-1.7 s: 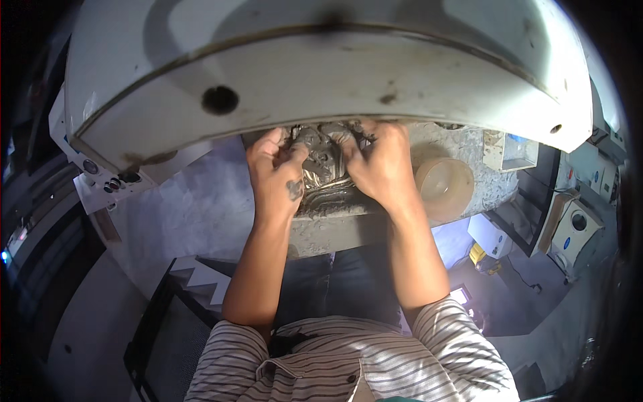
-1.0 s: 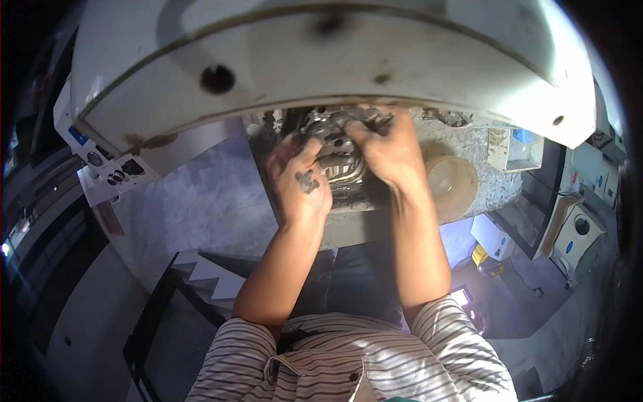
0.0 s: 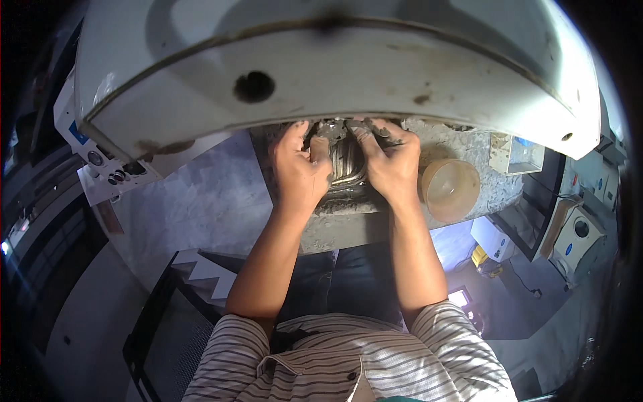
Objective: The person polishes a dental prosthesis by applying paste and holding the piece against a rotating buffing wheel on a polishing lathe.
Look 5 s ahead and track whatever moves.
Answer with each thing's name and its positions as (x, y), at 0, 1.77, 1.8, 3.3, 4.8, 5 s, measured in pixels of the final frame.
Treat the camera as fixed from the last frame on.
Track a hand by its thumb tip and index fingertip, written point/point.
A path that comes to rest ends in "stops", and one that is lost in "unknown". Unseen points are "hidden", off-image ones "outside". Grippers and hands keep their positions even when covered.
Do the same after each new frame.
pink dental prosthesis: (334, 130) (328, 127) (327, 127) (331, 150) (336, 123) (342, 123)
left hand: (314, 138)/(314, 129) (314, 150)/(312, 150) (311, 150)/(310, 150) (329, 154)/(333, 136) (310, 136)/(310, 99) (312, 135)/(312, 101)
right hand: (355, 133)/(353, 121) (366, 145)/(366, 124) (372, 145)/(371, 122) (370, 150)/(359, 133) (363, 107)/(361, 104) (370, 111)/(374, 101)

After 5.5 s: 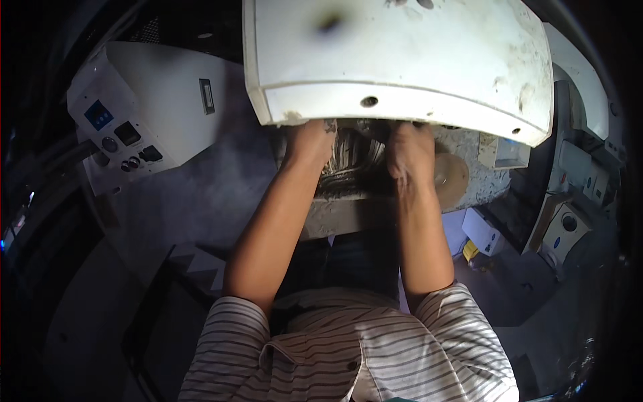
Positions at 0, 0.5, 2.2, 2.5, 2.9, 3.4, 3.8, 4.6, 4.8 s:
left hand: (324, 100)/(321, 93) (330, 112)/(332, 109) (316, 124)/(316, 120) (322, 123)/(321, 119) (335, 141)/(331, 125) (327, 129)/(326, 116) (323, 134)/(331, 121) (321, 101)/(327, 90) (322, 99)/(327, 88)
right hand: (392, 120)/(397, 110) (392, 119)/(389, 119) (379, 141)/(385, 135) (385, 128)/(390, 115) (373, 120)/(370, 116) (366, 120)/(361, 115) (356, 133)/(355, 121) (363, 118)/(355, 108) (365, 108)/(359, 103)

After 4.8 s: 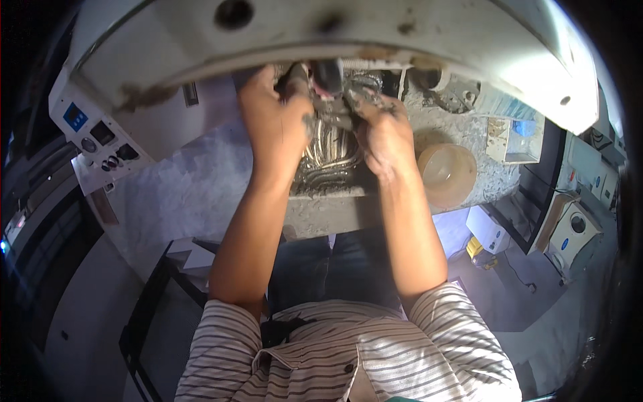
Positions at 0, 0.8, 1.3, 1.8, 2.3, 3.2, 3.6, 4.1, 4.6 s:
pink dental prosthesis: (325, 92) (320, 87) (328, 91) (314, 153) (271, 221) (269, 227) (272, 149) (300, 99) (323, 92)
left hand: (298, 83)/(304, 70) (301, 75)/(305, 71) (309, 80)/(307, 74) (286, 170)/(287, 146) (240, 242)/(231, 222) (239, 240)/(238, 233) (248, 155)/(243, 145) (293, 99)/(283, 87) (301, 76)/(302, 67)
right hand: (350, 91)/(343, 86) (354, 92)/(346, 86) (360, 85)/(357, 77) (372, 170)/(372, 135) (327, 220)/(334, 178) (351, 193)/(362, 143) (311, 140)/(318, 111) (332, 131)/(337, 103) (344, 88)/(339, 78)

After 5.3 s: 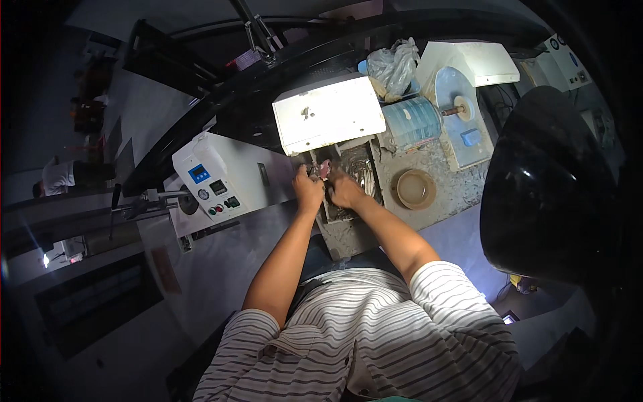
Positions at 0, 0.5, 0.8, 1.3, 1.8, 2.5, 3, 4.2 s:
pink dental prosthesis: (320, 171) (326, 169) (333, 161) (328, 160) (335, 160) (333, 171) (332, 162) (331, 167)
left hand: (314, 177)/(307, 169) (322, 175)/(319, 169) (323, 159)/(324, 155) (325, 158)/(326, 152) (325, 165)/(322, 161) (328, 179)/(325, 168) (325, 163)/(322, 160) (322, 162)/(322, 159)
right hand: (331, 188)/(332, 173) (346, 179)/(346, 167) (344, 156)/(341, 155) (349, 157)/(353, 156) (351, 156)/(344, 158) (352, 151)/(333, 153) (349, 155)/(341, 153) (350, 159)/(352, 157)

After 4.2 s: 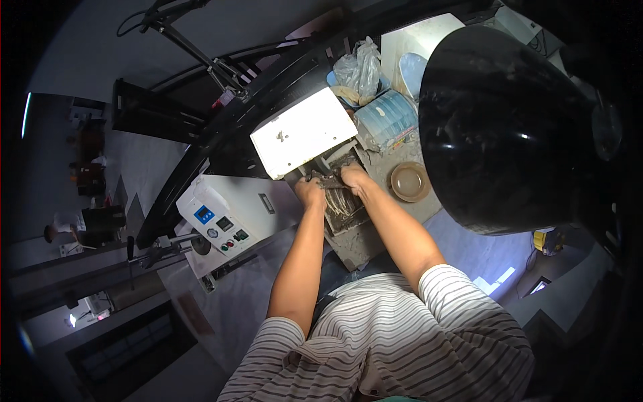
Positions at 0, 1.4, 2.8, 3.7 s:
left hand: (318, 177)/(317, 175) (312, 196)/(310, 191) (320, 172)/(319, 170) (321, 196)/(318, 192)
right hand: (345, 168)/(346, 166) (338, 185)/(336, 165) (343, 169)/(342, 169) (346, 196)/(340, 187)

